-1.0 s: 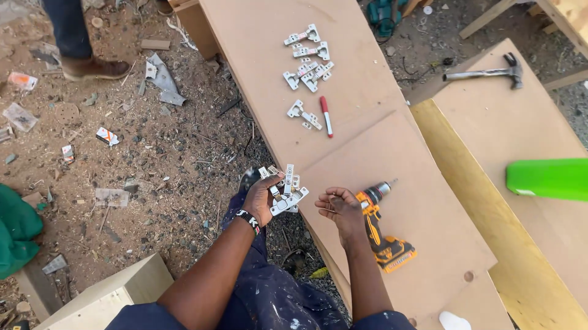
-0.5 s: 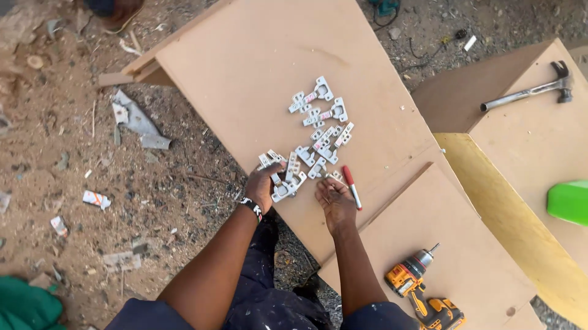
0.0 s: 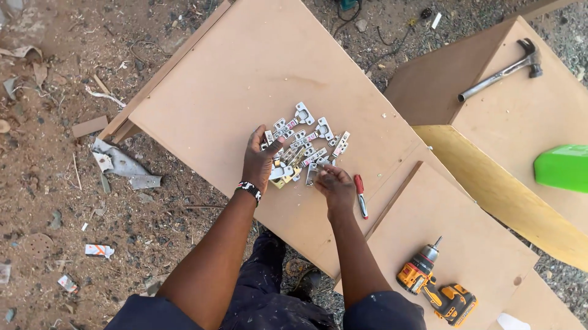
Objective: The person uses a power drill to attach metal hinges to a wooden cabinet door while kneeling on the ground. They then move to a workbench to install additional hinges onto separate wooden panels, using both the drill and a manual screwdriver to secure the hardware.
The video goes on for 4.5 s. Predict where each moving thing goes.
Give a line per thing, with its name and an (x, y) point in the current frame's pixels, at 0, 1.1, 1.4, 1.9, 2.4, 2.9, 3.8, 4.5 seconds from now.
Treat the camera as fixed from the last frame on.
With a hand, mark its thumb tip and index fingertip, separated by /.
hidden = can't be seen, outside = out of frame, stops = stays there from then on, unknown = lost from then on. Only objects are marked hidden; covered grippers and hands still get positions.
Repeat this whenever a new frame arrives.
orange and black cordless drill: (434, 286) (434, 286) (434, 286) (434, 286) (434, 286) (419, 274) (375, 222) (348, 194)
red and white marker: (361, 196) (361, 196) (361, 196) (361, 196) (361, 196) (361, 196) (341, 175) (331, 166)
left hand: (283, 138)/(265, 127) outside outside (434, 317)/(425, 299) (422, 301)/(424, 294) (404, 285)/(399, 279) (331, 203)/(328, 195) (327, 201)/(329, 190)
right hand: (322, 173)/(324, 165) outside outside outside (431, 317)/(449, 297) (415, 287)/(421, 260) (365, 231)/(384, 211) (356, 197)/(356, 188)

